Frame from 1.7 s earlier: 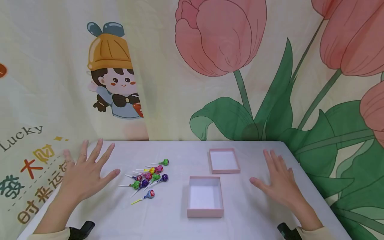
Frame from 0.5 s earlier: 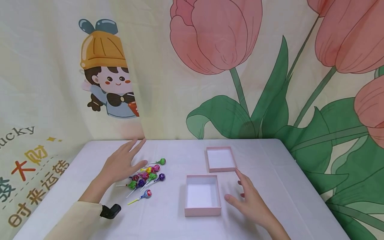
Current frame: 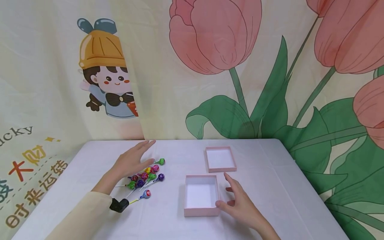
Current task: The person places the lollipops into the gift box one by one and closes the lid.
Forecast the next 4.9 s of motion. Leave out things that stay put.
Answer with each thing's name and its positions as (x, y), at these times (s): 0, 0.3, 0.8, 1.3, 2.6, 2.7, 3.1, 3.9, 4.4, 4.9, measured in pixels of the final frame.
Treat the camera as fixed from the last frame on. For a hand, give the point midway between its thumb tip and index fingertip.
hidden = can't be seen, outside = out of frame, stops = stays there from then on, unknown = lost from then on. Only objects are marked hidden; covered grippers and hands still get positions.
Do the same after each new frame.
green lollipop: (162, 161) (162, 161) (162, 161) (162, 161) (162, 161) (162, 161) (163, 156) (178, 155) (191, 163) (201, 173)
left hand: (146, 150) (150, 151) (151, 154) (152, 158) (154, 159) (155, 159) (155, 156) (170, 155) (182, 163) (192, 173)
right hand: (209, 185) (206, 188) stops

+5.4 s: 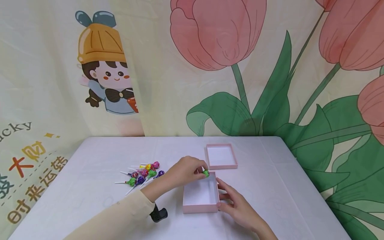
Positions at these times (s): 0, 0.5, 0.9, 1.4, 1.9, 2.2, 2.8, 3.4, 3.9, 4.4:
green lollipop: (206, 173) (207, 178) (207, 179) (208, 182) stops
left hand: (197, 173) (198, 177) (199, 178) (199, 181) (199, 180) (199, 180) (177, 157) (154, 154) (151, 159) (150, 163)

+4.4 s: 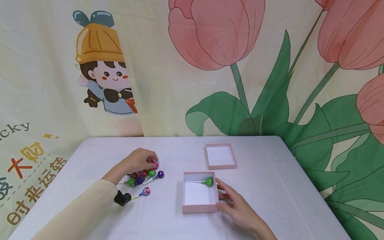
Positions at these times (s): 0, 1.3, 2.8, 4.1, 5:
pink lollipop: (155, 165) (159, 162) (197, 168) (209, 186) (211, 188)
left hand: (149, 163) (151, 161) (187, 169) (200, 185) (201, 186)

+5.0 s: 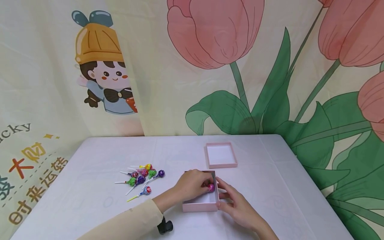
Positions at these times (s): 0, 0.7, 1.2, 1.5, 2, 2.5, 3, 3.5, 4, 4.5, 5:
yellow and red lollipop: (149, 167) (149, 167) (149, 167) (149, 167) (149, 167) (149, 167) (149, 167) (150, 166) (153, 162) (167, 159) (190, 164)
left hand: (201, 185) (201, 185) (196, 177) (185, 166) (158, 153) (143, 161) (142, 164) (143, 166) (147, 163) (160, 160) (180, 165)

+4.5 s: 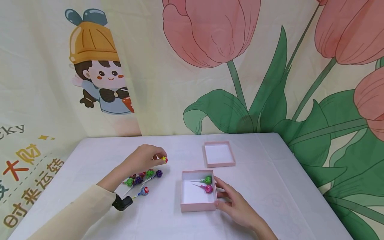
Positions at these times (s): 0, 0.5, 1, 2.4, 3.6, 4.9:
yellow and red lollipop: (164, 159) (187, 164) (202, 179) (209, 194) stops
left hand: (157, 160) (178, 165) (194, 180) (200, 194) (198, 187) (150, 171)

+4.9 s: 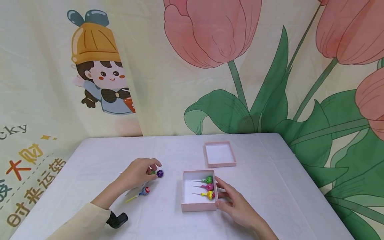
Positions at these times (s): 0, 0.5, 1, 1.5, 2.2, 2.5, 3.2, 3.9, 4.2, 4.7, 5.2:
dark purple lollipop: (160, 173) (160, 173) (162, 176) (164, 176) (180, 174) (191, 177) (208, 192) (212, 198) stops
left hand: (151, 171) (151, 173) (153, 175) (154, 174) (170, 172) (181, 176) (197, 189) (200, 196) (201, 197) (200, 196) (198, 194)

